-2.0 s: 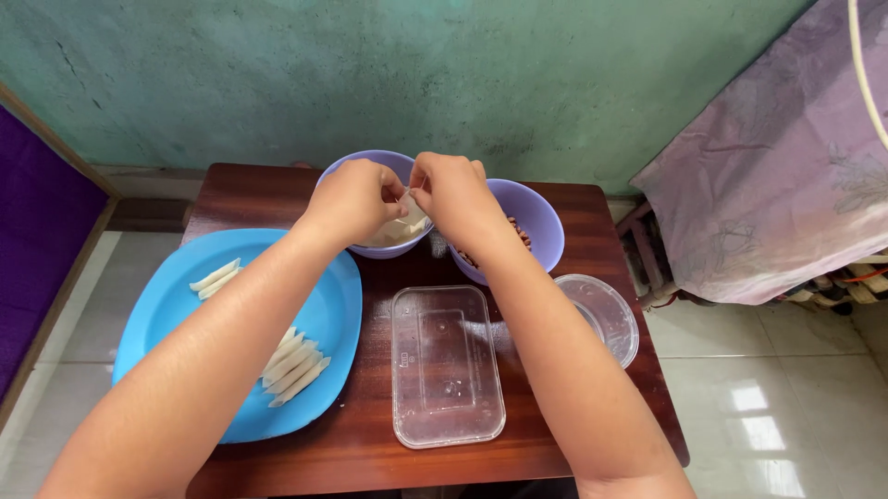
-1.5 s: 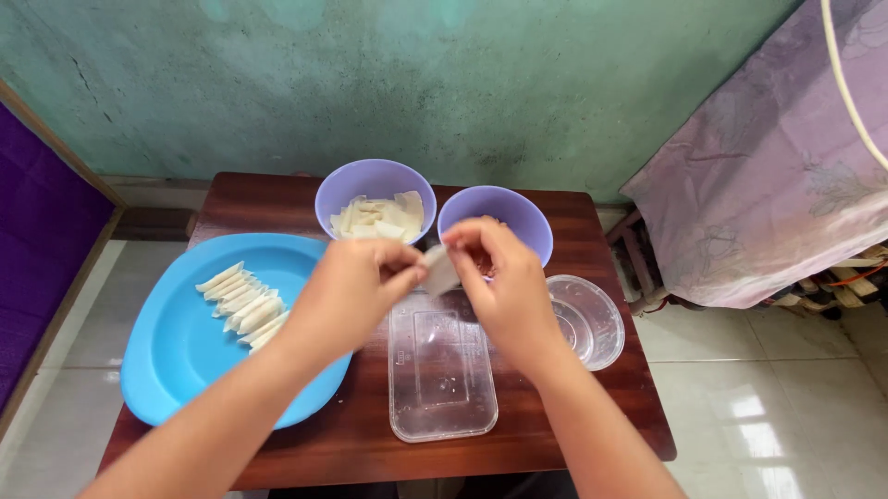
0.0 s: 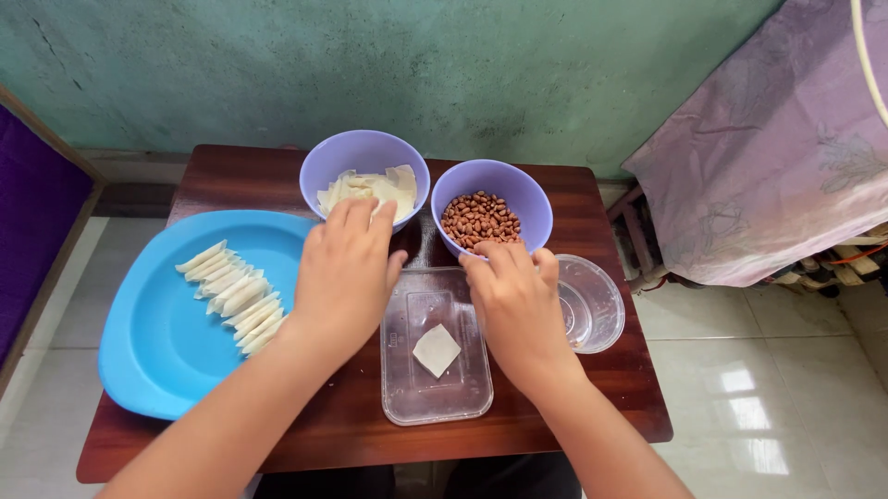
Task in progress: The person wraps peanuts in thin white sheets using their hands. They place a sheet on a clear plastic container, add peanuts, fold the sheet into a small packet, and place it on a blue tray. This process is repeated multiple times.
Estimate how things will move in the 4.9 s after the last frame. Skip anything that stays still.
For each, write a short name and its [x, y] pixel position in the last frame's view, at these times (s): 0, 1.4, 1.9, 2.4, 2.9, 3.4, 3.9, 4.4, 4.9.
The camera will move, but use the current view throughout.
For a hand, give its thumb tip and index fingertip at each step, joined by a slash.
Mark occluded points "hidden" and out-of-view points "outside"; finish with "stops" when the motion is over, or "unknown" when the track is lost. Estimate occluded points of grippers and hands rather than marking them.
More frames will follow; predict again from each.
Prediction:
purple bowl of white sheets: [365, 182] [386, 200] [385, 210] stops
left hand: [401, 257]/[389, 211] [424, 258]/[419, 239] [461, 222]/[468, 220] [464, 230]/[476, 223] [461, 333]/[451, 328] [434, 374]/[432, 359] [432, 382]/[434, 373] [432, 379]/[428, 381] [431, 376]/[430, 373]
right hand: [472, 276]/[466, 262] [508, 252]/[507, 248] [502, 239]/[500, 231] [505, 243]/[501, 234] [502, 295]/[504, 289] [451, 366]/[449, 359] [446, 372]/[444, 365] [439, 381]/[436, 370] [440, 386]/[435, 370]

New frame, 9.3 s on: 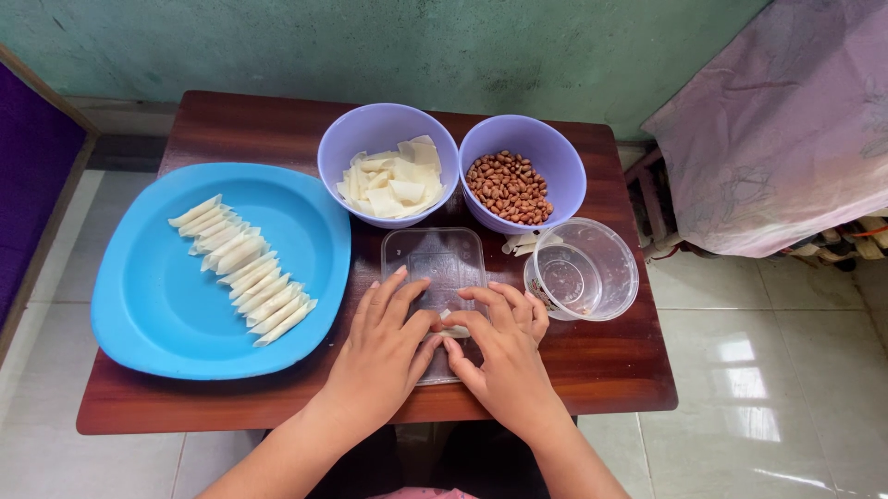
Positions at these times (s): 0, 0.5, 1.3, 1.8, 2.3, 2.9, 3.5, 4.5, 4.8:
right hand: [450, 343]/[447, 329] [450, 338]/[451, 333] [449, 334]/[448, 329] [449, 333]/[446, 329] [556, 296]/[561, 291] [553, 298]/[565, 311] [471, 324]/[450, 314] stops

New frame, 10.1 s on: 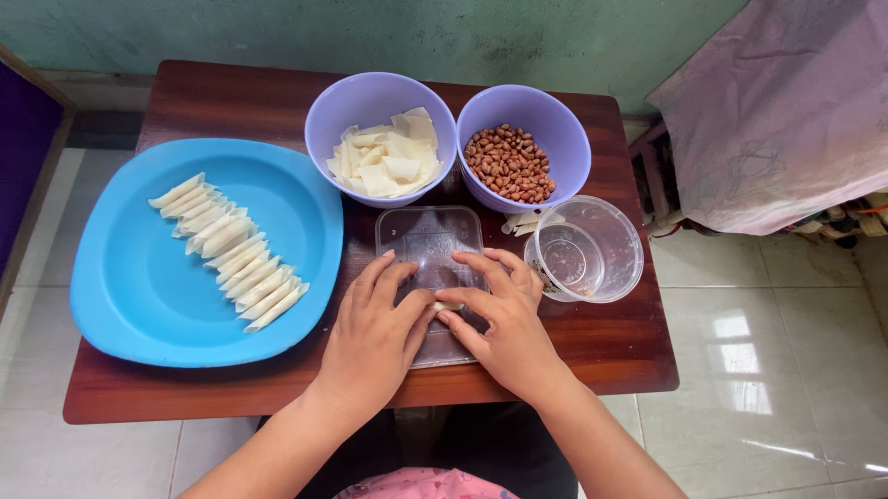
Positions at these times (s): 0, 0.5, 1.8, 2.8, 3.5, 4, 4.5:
thin white wrapper sheet: [440, 306] [438, 307] [431, 307] [403, 335] [188, 263] [208, 260] [203, 260]
left hand: [430, 307]/[425, 301] [428, 311]/[428, 301] [433, 313]/[431, 298] [391, 342]/[398, 333] [192, 270]/[194, 260] [201, 272]/[210, 260] [193, 275]/[199, 262]
right hand: [441, 313]/[438, 300] [441, 315]/[440, 310] [447, 314]/[438, 301] [417, 338]/[405, 328] [196, 264]/[186, 261] [211, 256]/[208, 252] [213, 257]/[204, 250]

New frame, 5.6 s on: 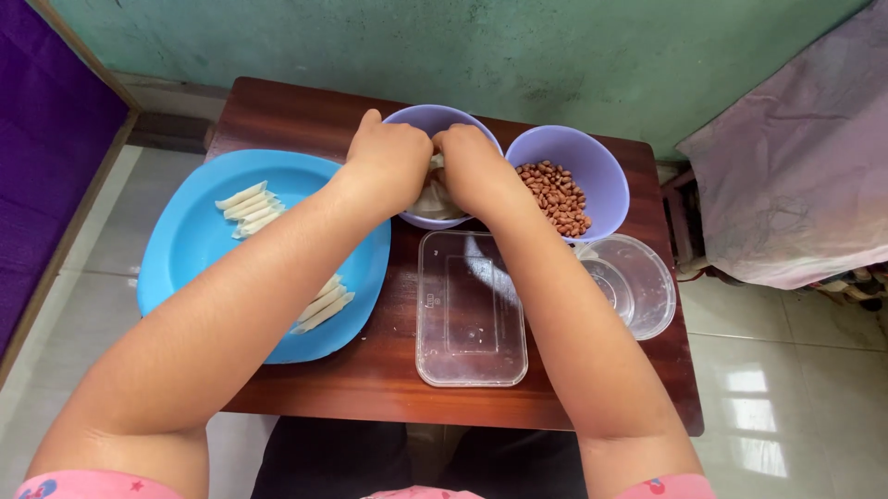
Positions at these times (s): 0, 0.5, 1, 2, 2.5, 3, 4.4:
thin white wrapper sheet: [437, 162] [440, 169] [448, 156] [461, 180] [463, 150] [496, 264] [488, 316]
left hand: [402, 176]/[407, 179] [407, 170]/[416, 167] [418, 164]/[419, 143] [444, 177]/[445, 185] [441, 138]/[448, 140] [477, 269]/[495, 260] [494, 335]/[484, 339]
right hand: [443, 177]/[436, 167] [446, 181]/[436, 160] [448, 168]/[441, 151] [467, 189]/[460, 188] [462, 155]/[454, 146] [502, 282]/[496, 263] [505, 351]/[503, 342]

